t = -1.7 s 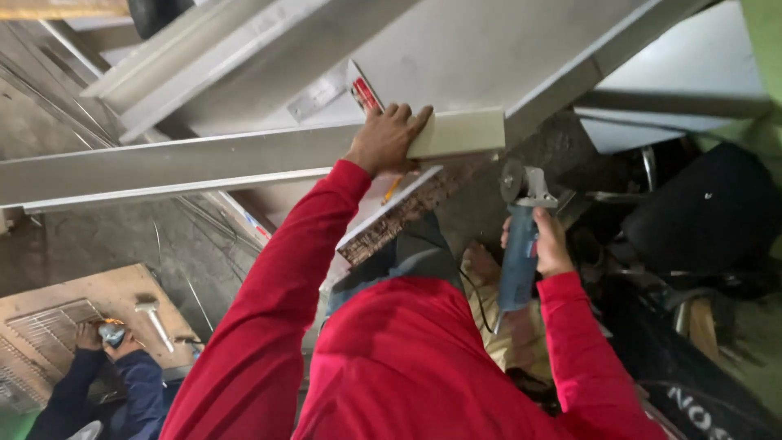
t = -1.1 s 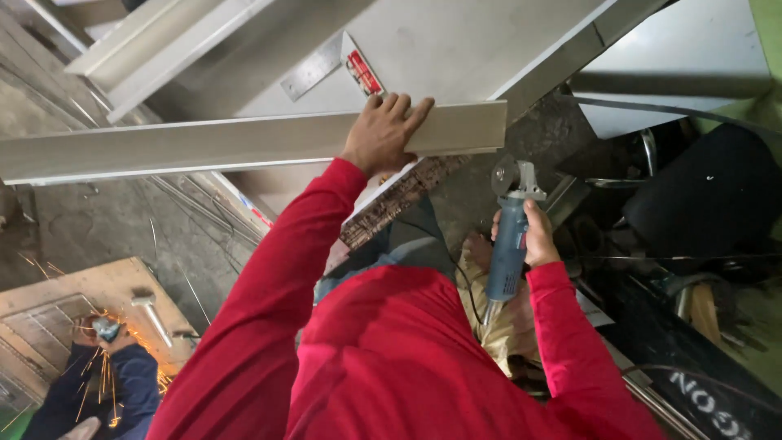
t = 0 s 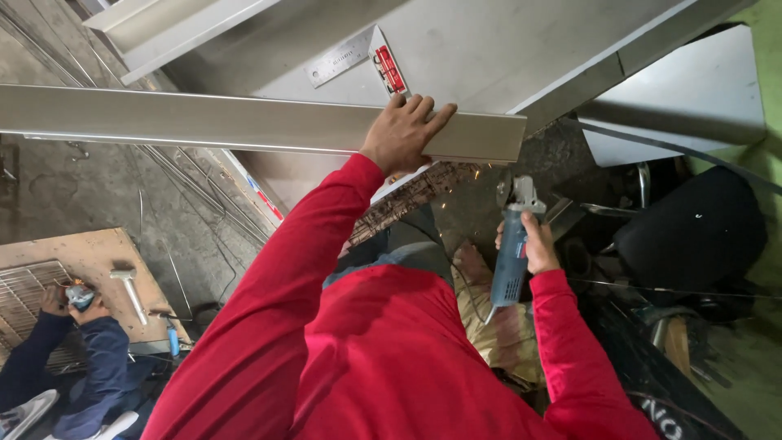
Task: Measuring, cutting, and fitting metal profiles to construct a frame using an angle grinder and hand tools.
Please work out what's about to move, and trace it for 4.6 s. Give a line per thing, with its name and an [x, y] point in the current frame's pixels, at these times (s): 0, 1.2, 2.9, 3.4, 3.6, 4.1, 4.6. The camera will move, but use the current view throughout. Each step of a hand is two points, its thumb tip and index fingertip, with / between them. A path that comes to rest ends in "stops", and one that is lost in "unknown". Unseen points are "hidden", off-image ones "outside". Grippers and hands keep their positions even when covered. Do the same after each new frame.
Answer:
long steel channel profile: [250, 123] [254, 125] outside outside outside outside outside
blue angle grinder: [514, 242] [607, 174] outside outside outside outside outside
left hand: [429, 164]/[452, 106] [440, 179]/[422, 95] [7, 167]/outside outside outside [299, 53]/[291, 58] [383, 148]/[375, 136]
right hand: [524, 207]/[504, 223] [655, 165]/[597, 151] [530, 25]/outside unknown

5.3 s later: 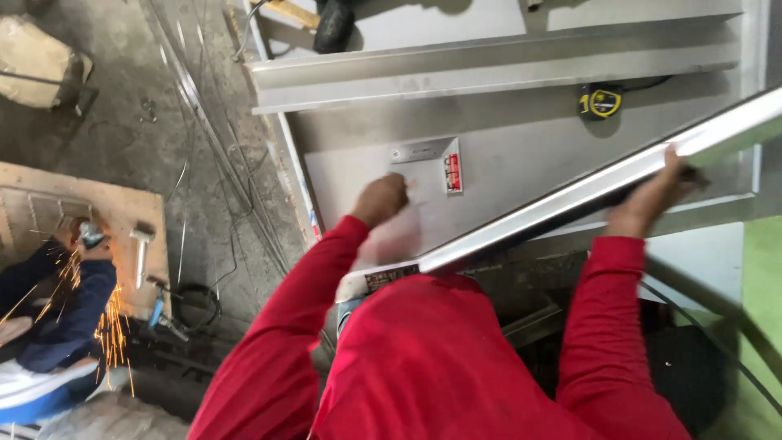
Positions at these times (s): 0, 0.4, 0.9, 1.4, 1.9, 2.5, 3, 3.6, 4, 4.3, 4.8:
long steel channel profile: [623, 180] [602, 165] [524, 217] [537, 214] [534, 209] [509, 154] [514, 169] [522, 182] [517, 176] [526, 183] [529, 183]
orange pencil: [409, 185] hidden hidden hidden hidden [419, 151] [414, 182] [418, 192] [370, 191] [381, 206] [381, 173]
steel try square with red label: [442, 159] [442, 159] [442, 159] [442, 159] [441, 115] [434, 106] stops
left hand: [402, 196]/[403, 191] [416, 260]/[412, 213] [400, 245]/[395, 234] [429, 242]/[424, 207] [419, 240]/[421, 215] [411, 160]/[414, 135] [411, 200]/[409, 164] [419, 214]/[410, 178] [383, 213]/[363, 187] [392, 210]/[376, 193] [394, 130]/[380, 128]
right hand: [671, 149]/[676, 155] [518, 183]/[540, 202] [468, 231]/[473, 235] [453, 186]/[477, 162] [441, 136]/[453, 105] [535, 186]/[552, 136] [543, 188]/[543, 142] [543, 201]/[540, 152] [526, 193]/[546, 151] [535, 178]/[555, 155] [549, 149]/[563, 156]

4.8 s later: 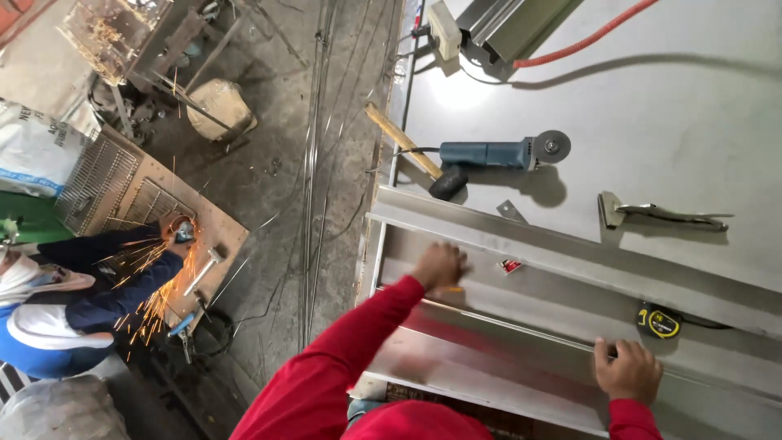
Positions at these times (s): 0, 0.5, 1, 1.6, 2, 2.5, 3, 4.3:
long steel channel profile: [574, 363] [559, 358] [547, 352] [544, 348] [557, 348] [560, 345] [562, 355] [568, 389]
black rubber mallet with wooden handle: [418, 156] [413, 150] [424, 138] [390, 139] [378, 271] [360, 278] [369, 285] [367, 316]
left hand: [468, 264]/[456, 258] [437, 173]/[437, 167] [430, 146]/[436, 142] [400, 157]/[396, 161] [377, 282]/[375, 283] [386, 275]/[375, 278] [387, 275]/[387, 274] [365, 322]/[361, 314]
right hand: [602, 340]/[614, 353] [605, 344]/[616, 359] [607, 342]/[616, 359] [607, 335]/[615, 350] [598, 341]/[613, 349] [596, 341]/[614, 353] [597, 339]/[612, 348] [510, 369]/[535, 359]

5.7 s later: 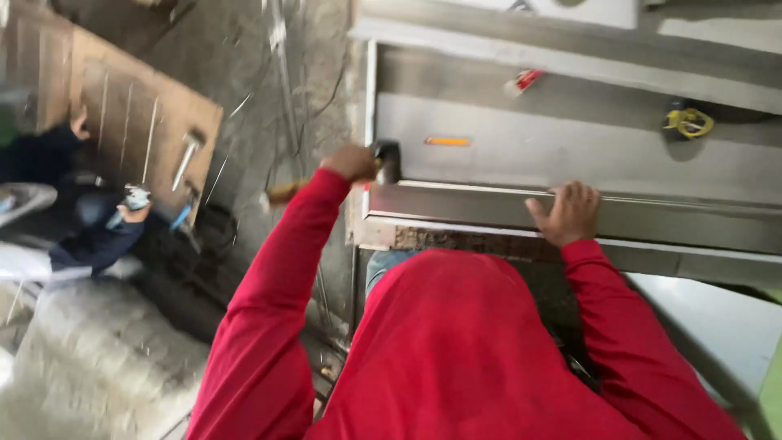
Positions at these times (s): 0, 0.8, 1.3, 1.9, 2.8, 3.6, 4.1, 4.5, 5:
long steel channel profile: [574, 218] [563, 214] [576, 221] [594, 224] [581, 223] [620, 225] [600, 212] [640, 178] [618, 165]
black rubber mallet with wooden handle: [354, 171] [350, 186] [372, 207] [449, 232] outside [691, 153] [562, 127] stops
left hand: [372, 175]/[368, 168] [373, 189]/[369, 179] [385, 212]/[375, 203] [451, 242]/[441, 231] outside [679, 166]/[658, 148] [578, 104]/[570, 86] [693, 13]/outside outside
right hand: [530, 205]/[552, 195] [534, 204]/[556, 195] [539, 208]/[577, 195] [661, 219]/[690, 208] [698, 205]/[697, 198] [718, 200]/[723, 206] [728, 189]/[734, 199] [721, 162]/[773, 166] [760, 200]/outside

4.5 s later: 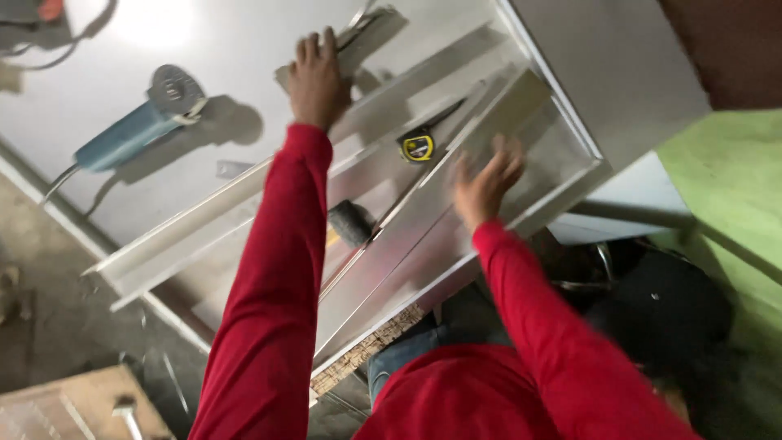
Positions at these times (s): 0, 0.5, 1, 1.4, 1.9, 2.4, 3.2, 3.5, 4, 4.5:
long steel channel profile: [422, 220] [407, 209] stops
wide-jaw locking pliers: [342, 46] [316, 30] [516, 214] [532, 199] [563, 189] [528, 189] [539, 186] [544, 182] [561, 175] [545, 180]
left hand: [340, 83]/[332, 37] [297, 54]/[301, 52] [524, 202]/[517, 202] [544, 243]/[525, 235] [593, 203]/[544, 206] [558, 214]/[530, 209] [563, 220]/[537, 199] [571, 206]/[537, 192] [564, 191]/[553, 182] [539, 208]/[522, 196]
right hand: [463, 161]/[494, 142] [497, 194]/[512, 168] [519, 206]/[504, 226] [550, 184]/[515, 216] [559, 187]/[533, 201] [524, 177]/[508, 194] [509, 183]/[492, 194] [516, 180]/[497, 188] [573, 148]/[541, 165] [513, 176]/[516, 182]

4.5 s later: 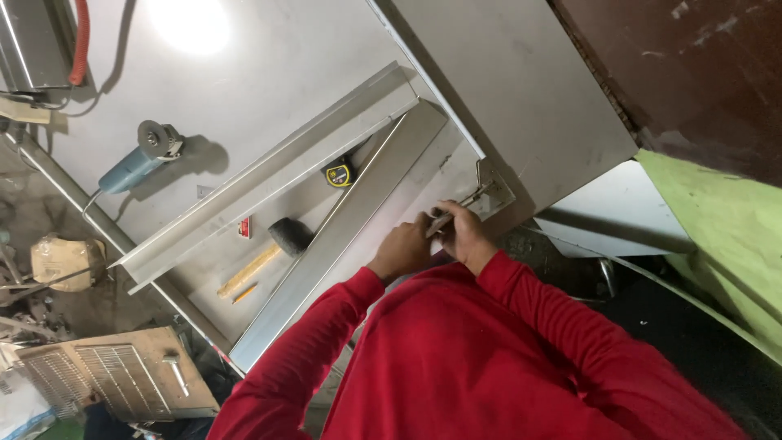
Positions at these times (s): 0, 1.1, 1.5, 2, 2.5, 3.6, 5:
wide-jaw locking pliers: [462, 205] [385, 147] [404, 133] [397, 135] [387, 127] [449, 200] [468, 206]
left hand: [437, 237]/[428, 224] [409, 240]/[413, 257] [418, 237]/[418, 250] [420, 229]/[420, 233] [403, 212]/[403, 213] [447, 261]/[441, 231] [461, 233]/[463, 229]
right hand: [434, 201]/[439, 205] [382, 156]/[386, 156] [399, 143]/[403, 129] [387, 144]/[391, 136] [365, 138]/[381, 115] [462, 194]/[443, 197] [470, 195]/[452, 201]

